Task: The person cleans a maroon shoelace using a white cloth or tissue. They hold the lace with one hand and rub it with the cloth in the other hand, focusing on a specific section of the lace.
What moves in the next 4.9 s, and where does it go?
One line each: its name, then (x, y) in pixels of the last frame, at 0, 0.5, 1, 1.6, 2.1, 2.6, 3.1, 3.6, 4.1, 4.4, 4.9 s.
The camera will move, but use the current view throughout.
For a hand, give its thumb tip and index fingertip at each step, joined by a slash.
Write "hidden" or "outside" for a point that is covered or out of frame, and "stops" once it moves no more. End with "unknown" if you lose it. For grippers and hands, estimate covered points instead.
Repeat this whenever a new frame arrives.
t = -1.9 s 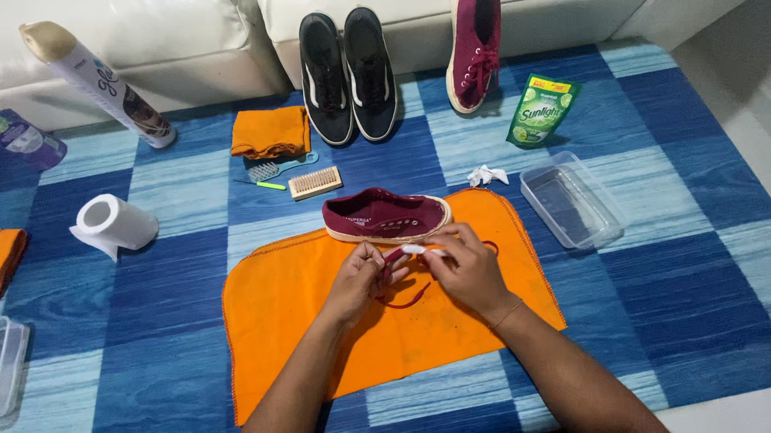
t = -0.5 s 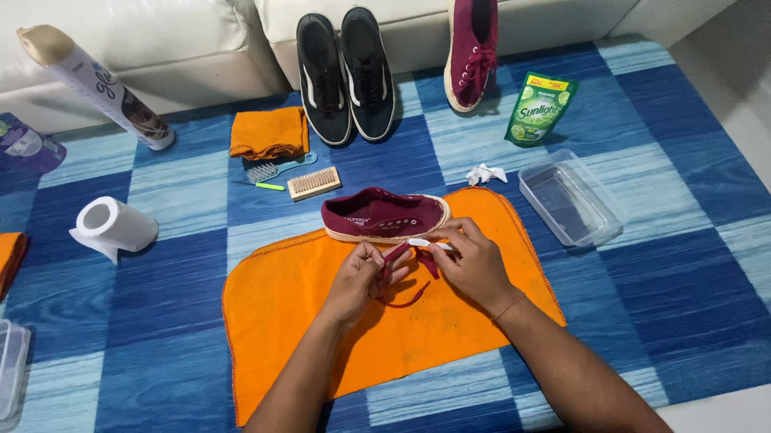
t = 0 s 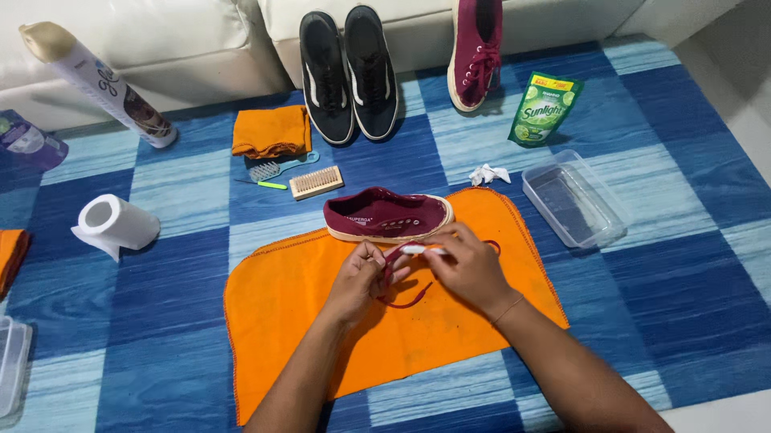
small white toothbrush: (426, 250) (424, 252) (426, 250) (416, 257) (416, 259) (414, 260) (415, 258) (437, 239) (430, 256) (430, 258) (435, 264)
right hand: (427, 250)/(426, 243) (424, 252)/(423, 243) (424, 251)/(424, 238) (415, 258)/(413, 246) (415, 260)/(416, 243) (413, 261)/(412, 246) (416, 260)/(415, 248) (434, 242)/(433, 234) (428, 262)/(421, 253) stops

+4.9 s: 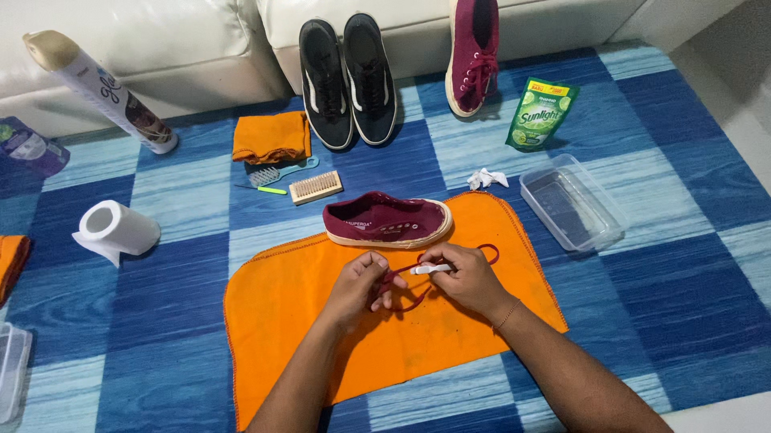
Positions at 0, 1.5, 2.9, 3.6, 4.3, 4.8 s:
small white toothbrush: (432, 268) (432, 271) (432, 250) (416, 265) (434, 247) (429, 254)
left hand: (387, 263)/(387, 267) (397, 276)/(391, 278) (389, 266)/(385, 265) (390, 273)/(387, 270) stops
right hand: (428, 267)/(424, 263) (429, 266)/(424, 265) (433, 249)/(433, 237) (418, 264)/(417, 254) (436, 248)/(435, 238) (431, 252)/(430, 244)

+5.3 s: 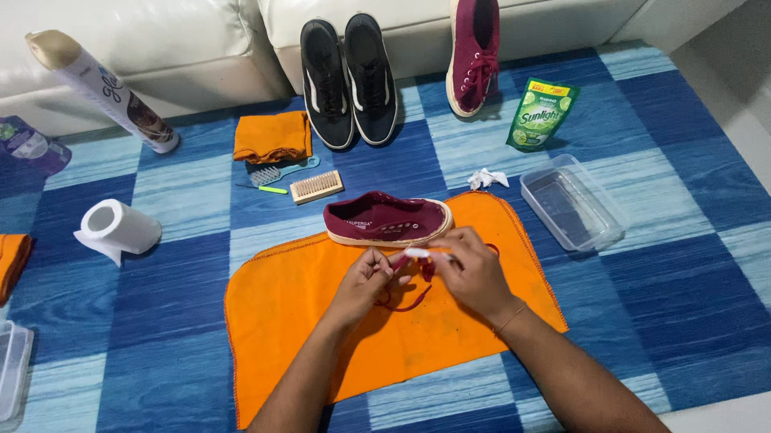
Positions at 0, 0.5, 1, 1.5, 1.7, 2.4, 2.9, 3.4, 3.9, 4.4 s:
small white toothbrush: (429, 255) (419, 262) (414, 267) (417, 264) (433, 249) (421, 263) (422, 263) (415, 266) (412, 273) (416, 265)
right hand: (431, 254)/(430, 244) (424, 261)/(420, 255) (416, 265)/(413, 258) (421, 261)/(419, 255) (435, 247)/(433, 239) (423, 261)/(424, 255) (424, 263)/(424, 255) (419, 264)/(418, 259) (416, 269)/(414, 264) (418, 263)/(418, 259)

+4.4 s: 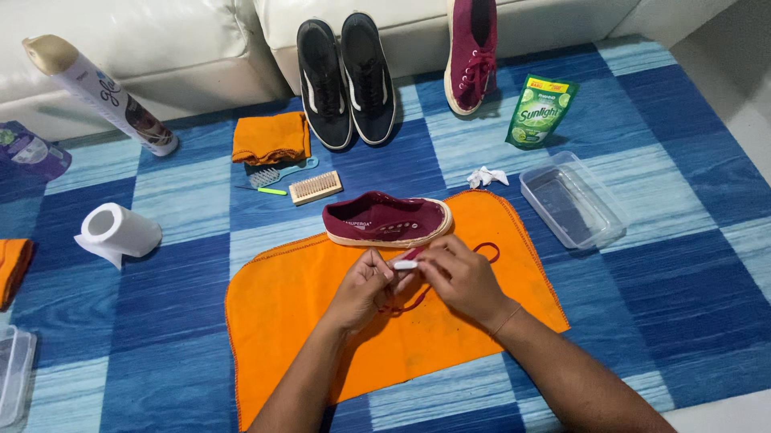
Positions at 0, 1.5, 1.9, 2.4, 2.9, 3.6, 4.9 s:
small white toothbrush: (416, 265) (421, 256) (416, 264) (418, 260) (419, 258) (433, 246) (434, 241)
right hand: (418, 263)/(418, 259) (423, 255)/(424, 252) (419, 261)/(417, 257) (420, 257)/(421, 254) (421, 257)/(423, 252) (438, 247)/(437, 242) (439, 241)/(439, 238)

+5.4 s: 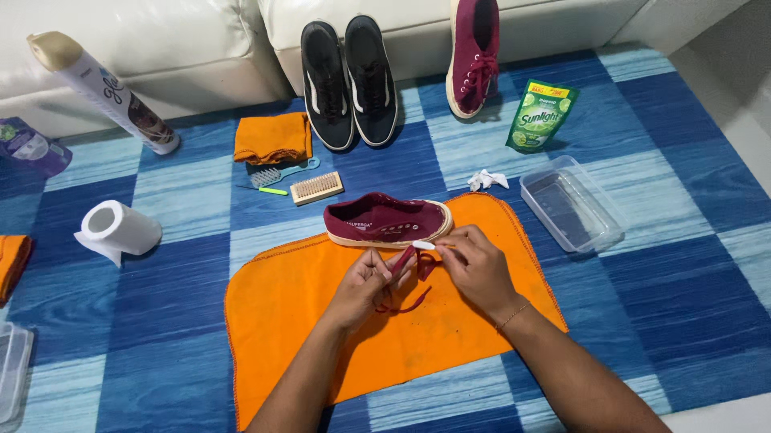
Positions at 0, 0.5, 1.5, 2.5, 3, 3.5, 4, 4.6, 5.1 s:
maroon shoelace: (400, 265) (399, 267) (398, 273) (398, 276) (402, 267) (402, 290) (406, 288) (413, 266) (415, 270)
small white toothbrush: (434, 247) (429, 253) (416, 265) (413, 267) (445, 233) (419, 266) (425, 269) (446, 251) (432, 263)
left hand: (391, 272)/(384, 272) (392, 273)/(383, 275) (387, 276)/(381, 274) (388, 279)/(382, 278) (393, 276)/(387, 275) (401, 285)/(398, 284) (407, 280)/(405, 276) (384, 269)/(380, 265) (401, 267)/(407, 254)
right hand: (437, 247)/(438, 244) (432, 254)/(431, 251) (420, 262)/(418, 261) (416, 266)/(416, 265) (452, 232)/(449, 231) (416, 273)/(412, 256) (423, 274)/(419, 268) (440, 253)/(439, 255) (431, 267)/(423, 265)

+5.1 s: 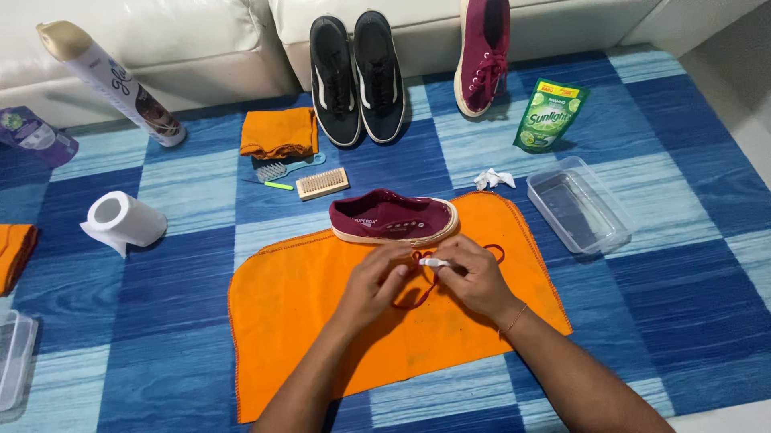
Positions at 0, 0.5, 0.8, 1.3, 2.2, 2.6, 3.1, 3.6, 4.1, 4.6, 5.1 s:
maroon shoelace: (419, 269) (417, 280) (413, 276) (407, 269) (401, 278) (401, 271) (400, 278) (401, 278) (400, 277) (400, 270) (403, 264)
small white toothbrush: (437, 262) (436, 268) (440, 259) (438, 256) (419, 265) (430, 256) (420, 265) (422, 263) (419, 263) (423, 258) (435, 247)
left hand: (406, 266)/(412, 253) (412, 283)/(413, 267) (408, 281)/(406, 285) (393, 271)/(384, 276) (393, 270)/(388, 273) (396, 269)/(388, 274) (397, 273)/(388, 276) (396, 269)/(390, 275) (393, 273)/(387, 277) (395, 272)/(386, 276) (397, 267)/(389, 272)
right hand: (436, 267)/(428, 264) (434, 270)/(426, 267) (436, 262)/(431, 259) (435, 259)/(430, 254) (422, 265)/(420, 250) (432, 256)/(429, 242) (424, 263)/(422, 254) (426, 263)/(423, 251) (422, 263)/(421, 250) (430, 256)/(425, 248) (437, 246)/(436, 235)

